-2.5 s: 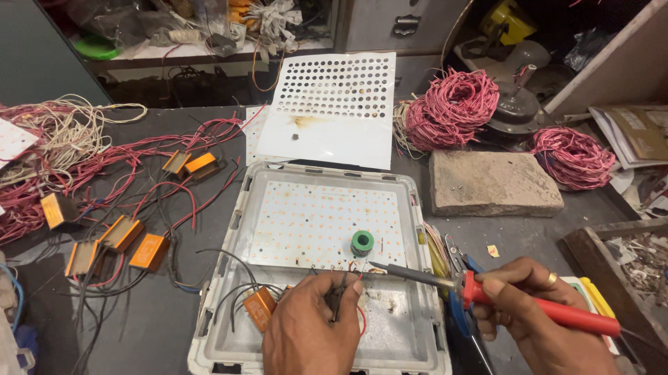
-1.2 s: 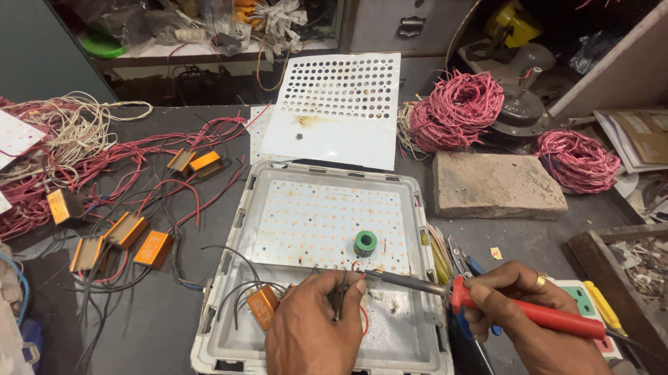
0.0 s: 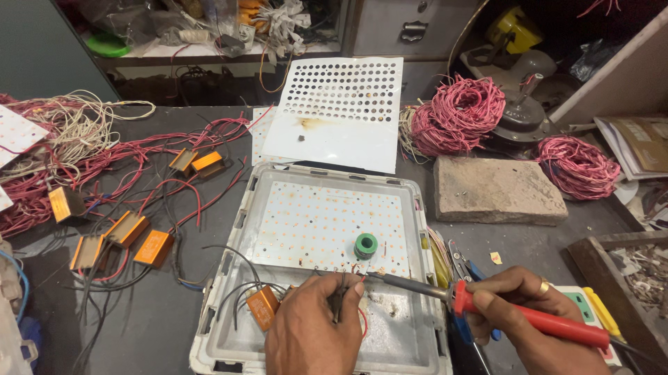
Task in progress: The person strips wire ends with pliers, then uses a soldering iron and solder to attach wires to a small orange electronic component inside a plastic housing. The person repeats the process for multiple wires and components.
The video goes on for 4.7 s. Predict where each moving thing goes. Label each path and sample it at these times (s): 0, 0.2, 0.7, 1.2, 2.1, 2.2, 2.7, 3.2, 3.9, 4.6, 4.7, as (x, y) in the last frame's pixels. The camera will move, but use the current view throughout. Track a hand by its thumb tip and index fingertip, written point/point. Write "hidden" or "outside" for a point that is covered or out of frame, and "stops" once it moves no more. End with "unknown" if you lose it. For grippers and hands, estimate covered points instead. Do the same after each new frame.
red-handled soldering iron: (480, 303) (477, 305) (477, 306) (477, 306) (477, 305) (476, 305) (478, 302) (482, 304) (499, 292) stops
left hand: (360, 287)/(354, 283) (361, 285)/(354, 279) (360, 285)/(353, 279) (362, 286)/(353, 280) (363, 285)/(352, 278) (363, 285)/(352, 278) (363, 284)/(352, 277) (362, 284)/(351, 276) (373, 297)/(359, 287) (368, 289)/(354, 286) (368, 285)/(353, 281)
right hand: (484, 295)/(481, 298) (482, 296)/(479, 299) (480, 296)/(479, 299) (482, 297)/(480, 300) (481, 295)/(479, 298) (481, 295)/(479, 297) (484, 294)/(480, 297) (485, 294)/(481, 298) (505, 277)/(503, 292) (505, 278)/(499, 286) (503, 280)/(496, 287)

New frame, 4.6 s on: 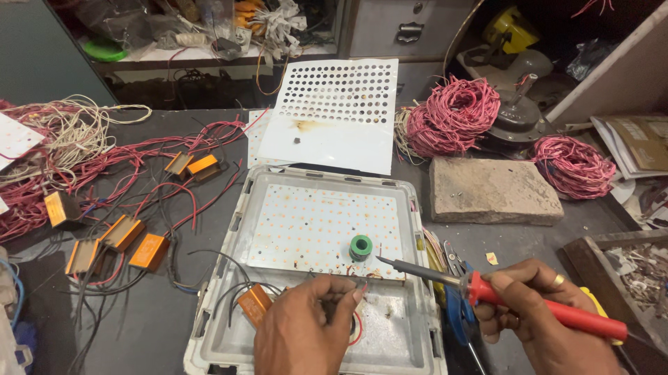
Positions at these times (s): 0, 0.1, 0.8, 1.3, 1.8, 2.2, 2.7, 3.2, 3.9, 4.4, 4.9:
red-handled soldering iron: (495, 295) (492, 297) (477, 301) (473, 302) (473, 302) (473, 300) (475, 299) (475, 301) (476, 301) (490, 300) (476, 294)
left hand: (362, 293)/(348, 289) (362, 289)/(347, 285) (360, 285)/(349, 283) (360, 286)/(349, 286) (360, 285)/(350, 286) (358, 284)/(350, 286) (359, 284)/(350, 286) (360, 284)/(350, 288) (362, 285)/(352, 289) (348, 290)/(338, 290) (322, 292)/(313, 285)
right hand: (500, 280)/(494, 288) (497, 282)/(490, 288) (481, 290)/(476, 294) (476, 293)/(472, 297) (476, 294)/(472, 296) (476, 294)/(471, 295) (477, 294)/(473, 295) (475, 295)/(472, 295) (477, 295)/(473, 295) (494, 293)/(491, 296) (483, 289)/(479, 288)

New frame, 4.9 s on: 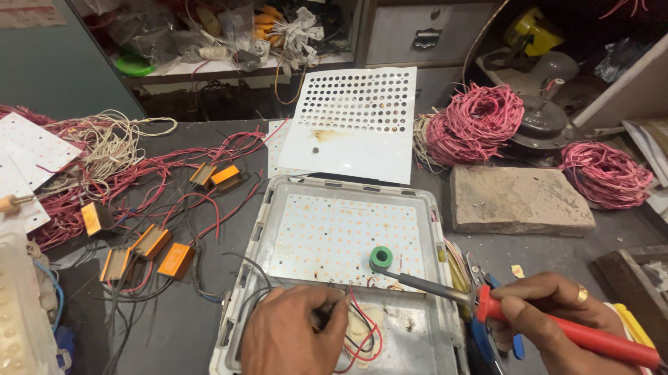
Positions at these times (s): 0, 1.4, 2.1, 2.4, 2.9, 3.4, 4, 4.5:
red-handled soldering iron: (505, 310) (449, 306) (449, 306) (448, 306) (447, 307) (447, 307) (452, 305) (482, 291)
left hand: (346, 306)/(337, 298) (338, 294)/(327, 290) stops
right hand: (512, 305)/(508, 304) (452, 301)/(451, 298) (451, 298)/(450, 300) (450, 295)/(451, 300) (449, 297)/(451, 301) (448, 298)/(451, 303) (458, 294)/(457, 298) (492, 281)/(482, 283)

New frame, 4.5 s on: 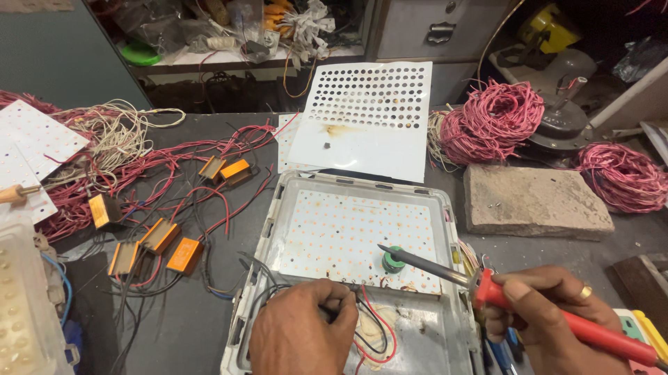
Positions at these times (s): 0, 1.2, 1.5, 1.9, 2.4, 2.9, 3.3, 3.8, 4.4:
red-handled soldering iron: (504, 298) (520, 297) (519, 298) (507, 308) (490, 313) (486, 314) (485, 315) (486, 315) (523, 304)
left hand: (354, 298)/(341, 296) (375, 307)/(367, 299) (375, 308)/(366, 292) (373, 307)/(365, 297) stops
right hand: (515, 288)/(504, 289) (528, 287)/(517, 285) (526, 291)/(517, 290) (511, 300)/(506, 302) (490, 303)/(492, 307) (486, 304)/(488, 308) (485, 303)/(488, 309) (483, 304)/(487, 310) (528, 292)/(522, 294)

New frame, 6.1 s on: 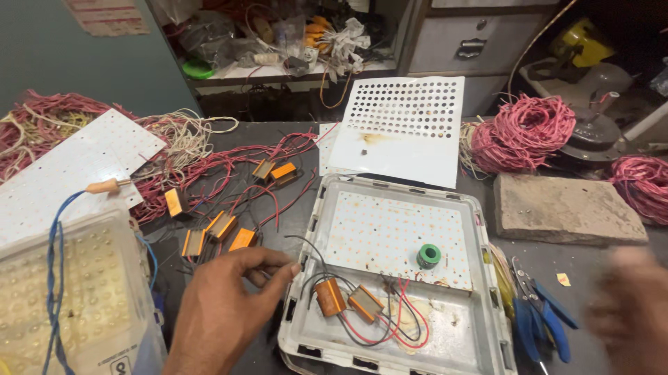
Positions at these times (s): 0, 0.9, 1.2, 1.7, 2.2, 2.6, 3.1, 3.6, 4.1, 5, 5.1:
orange LED driver with wires: (330, 297) (294, 317) (301, 328) (329, 331) (341, 338) stops
orange and grey LED driver with wires: (365, 303) (365, 303) (330, 305) (339, 305) stops
left hand: (296, 268)/(283, 257) (291, 328)/(302, 301) (291, 346)/(305, 316) (314, 338)/(321, 314) (333, 341)/(325, 312) (332, 346)/(330, 323) (336, 348)/(324, 313) (336, 347)/(325, 318) (327, 349)/(323, 322) (328, 347)/(328, 321) (323, 346)/(326, 325)
right hand: (630, 267)/(616, 253) (351, 338)/(363, 327) (364, 337)/(366, 313) (365, 337)/(363, 302) (363, 329)/(354, 300) (366, 321)/(357, 289) (375, 321)/(352, 302) (371, 327)/(347, 312) (413, 282)/(400, 268) (415, 308)/(425, 311) (410, 308)/(417, 313)

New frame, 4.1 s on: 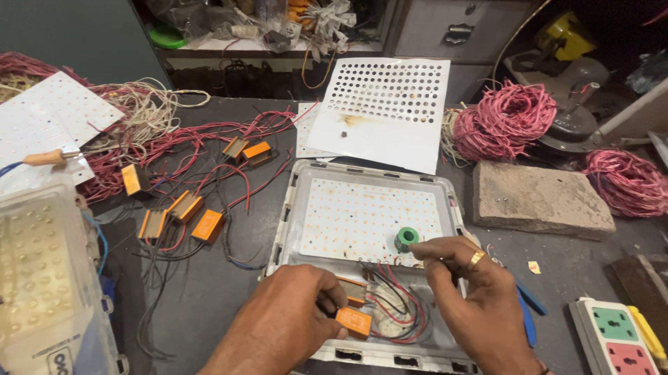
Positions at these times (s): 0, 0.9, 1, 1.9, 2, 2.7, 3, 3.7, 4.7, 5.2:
left hand: (339, 332)/(335, 305) (340, 330)/(340, 305) (335, 330)/(338, 308) (329, 325)/(338, 305) (331, 328)/(338, 305) (335, 331)/(337, 305) (333, 330)/(335, 307) (334, 327)/(337, 303) (337, 334)/(319, 313) (276, 320)/(277, 280)
right hand: (430, 268)/(416, 253) (429, 295)/(439, 298) (424, 295)/(431, 300) (380, 296)/(393, 272) (382, 291)/(396, 268) (390, 285)/(398, 259) (390, 287)/(396, 258) (371, 351)/(374, 320) (362, 338)/(362, 314) (368, 328)/(377, 323)

